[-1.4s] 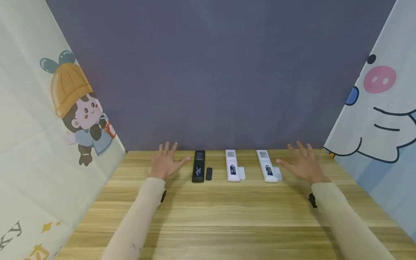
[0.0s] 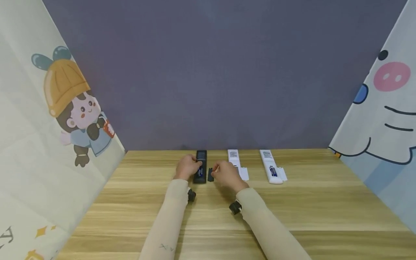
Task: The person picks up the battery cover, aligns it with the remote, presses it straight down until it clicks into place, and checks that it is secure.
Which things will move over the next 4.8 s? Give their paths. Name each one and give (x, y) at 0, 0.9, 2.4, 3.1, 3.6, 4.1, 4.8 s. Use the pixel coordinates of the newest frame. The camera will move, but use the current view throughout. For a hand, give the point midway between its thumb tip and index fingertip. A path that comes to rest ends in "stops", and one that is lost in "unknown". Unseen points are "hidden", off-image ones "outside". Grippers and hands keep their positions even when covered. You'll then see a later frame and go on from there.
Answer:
black battery cover: (211, 175) (210, 175) (211, 174) (212, 171) (212, 168) (209, 166) (207, 165)
right hand: (214, 174) (212, 173) (214, 169) (215, 166) (215, 164) (213, 161) (212, 159)

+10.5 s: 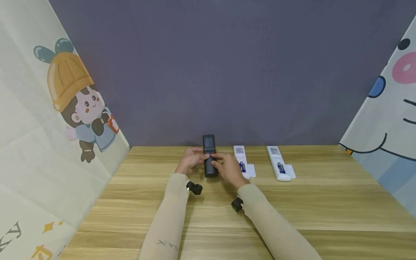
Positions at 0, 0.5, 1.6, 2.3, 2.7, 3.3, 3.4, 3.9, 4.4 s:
right hand: (212, 159) (212, 159) (212, 161) (211, 165) (211, 167) stops

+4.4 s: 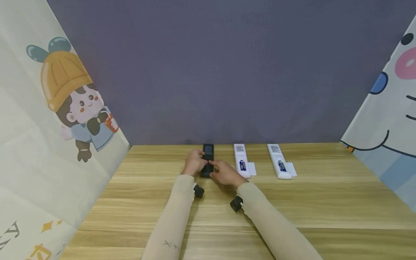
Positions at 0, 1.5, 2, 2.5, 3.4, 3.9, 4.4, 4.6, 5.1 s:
left hand: (207, 158) (207, 158) (206, 158) (206, 158) (225, 147) (238, 160) (240, 162) (241, 161) (243, 159)
right hand: (211, 168) (210, 168) (209, 167) (212, 168) (245, 151) (253, 157) (256, 165) stops

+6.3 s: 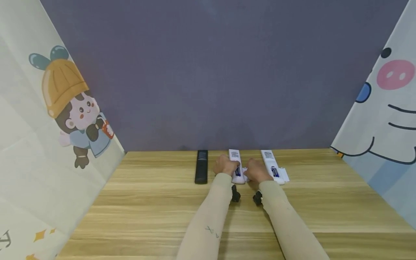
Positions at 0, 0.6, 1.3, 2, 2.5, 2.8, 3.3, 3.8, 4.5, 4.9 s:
white remote control: (237, 166) (237, 166) (237, 166) (236, 166) (235, 167) (234, 164) (234, 162) (234, 161) (235, 161) (236, 157)
white battery cover: (245, 175) (246, 174) (246, 174) (246, 174) (246, 174) (248, 174) (248, 165) (247, 162) (244, 161) (243, 158)
left hand: (237, 165) (237, 165) (236, 163) (234, 163) (234, 163) (233, 162) (233, 159) (233, 158) (234, 157) (235, 153)
right hand: (250, 175) (250, 174) (250, 176) (250, 175) (250, 175) (251, 172) (253, 162) (252, 159) (250, 157) (247, 154)

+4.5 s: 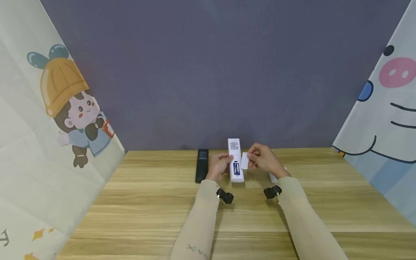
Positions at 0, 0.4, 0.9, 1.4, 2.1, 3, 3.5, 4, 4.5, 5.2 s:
white battery cover: (245, 160) (243, 158) (240, 161) (238, 163) stops
right hand: (251, 156) (248, 153) (244, 156) stops

